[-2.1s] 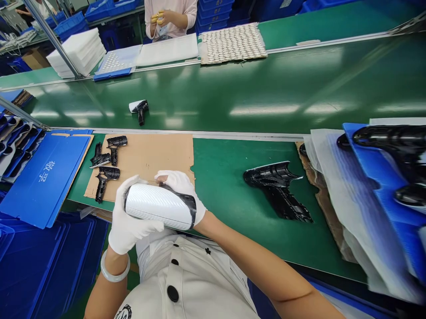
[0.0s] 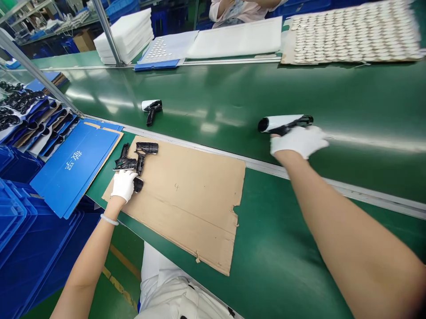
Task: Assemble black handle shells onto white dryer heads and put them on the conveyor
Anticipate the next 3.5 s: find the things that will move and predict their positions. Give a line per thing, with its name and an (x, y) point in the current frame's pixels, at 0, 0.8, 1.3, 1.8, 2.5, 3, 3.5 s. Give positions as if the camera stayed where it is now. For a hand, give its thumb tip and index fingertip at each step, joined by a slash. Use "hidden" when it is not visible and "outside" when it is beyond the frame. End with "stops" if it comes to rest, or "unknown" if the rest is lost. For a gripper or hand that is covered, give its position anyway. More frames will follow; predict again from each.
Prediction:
white and black dryer housing: (286, 125) (200, 130) stops
black dryer half shell with white side: (135, 184) (120, 210) (116, 228) (115, 230) (112, 234) (128, 253) (141, 264)
black dryer half shell with white side: (124, 160) (124, 160) (123, 161) (121, 155) (135, 225) (145, 237) (159, 241)
black dryer half shell: (144, 152) (145, 158) (160, 161) stops
left hand: (133, 181)/(139, 178) (111, 203)/(118, 199) (105, 217)/(112, 210) unknown
right hand: (271, 124)/(248, 136) (155, 169)/(151, 165) (132, 153)/(131, 151) (132, 158)/(130, 157) (151, 229)/(139, 218) (167, 238)/(150, 228) (163, 251)/(158, 236)

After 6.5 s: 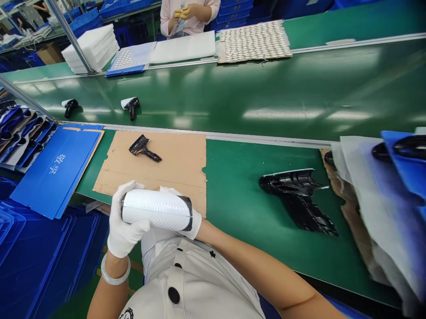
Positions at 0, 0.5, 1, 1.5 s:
black dryer half shell with white side: (158, 204) (162, 210) (165, 205) (168, 202)
left hand: (147, 220)/(133, 184) (163, 238)/(137, 183) (164, 232)/(141, 180) (143, 187)/(144, 179)

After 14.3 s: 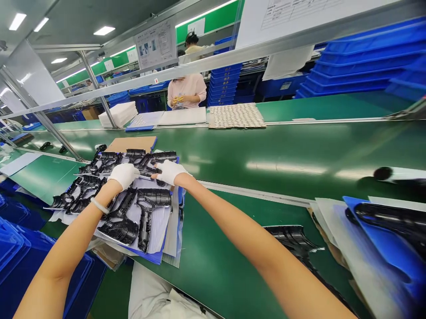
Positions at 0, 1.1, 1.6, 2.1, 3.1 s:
black dryer half shell with white side: (162, 160) (209, 199) (176, 214) (182, 215) (217, 230)
black dryer half shell with white side: (142, 167) (134, 180) (163, 212) (171, 216) (212, 235)
left hand: (140, 173)/(138, 173) (122, 172)/(124, 173) (157, 199)/(166, 190) (175, 241)/(172, 189) (187, 228)/(173, 197)
right hand: (153, 176)/(154, 167) (209, 208)/(218, 200) (189, 215)/(188, 197) (186, 219)/(189, 217) (223, 252)/(205, 263)

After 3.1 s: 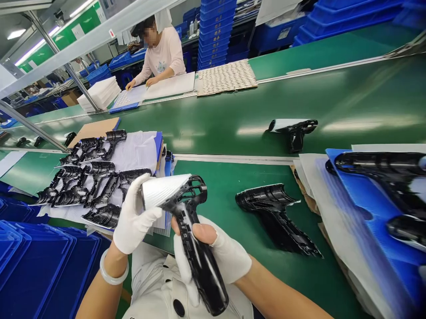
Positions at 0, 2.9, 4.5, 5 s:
black dryer half shell with white side: (183, 204) (170, 205) (176, 218) hidden
black dryer half shell with white side: (177, 209) (166, 220) (169, 230) hidden
left hand: (160, 205)/(147, 176) (174, 220)/(152, 181) (136, 194)/(142, 188) (91, 197)/(89, 194)
right hand: (190, 224)/(179, 235) (170, 193)/(170, 203) (165, 190)/(166, 198) unknown

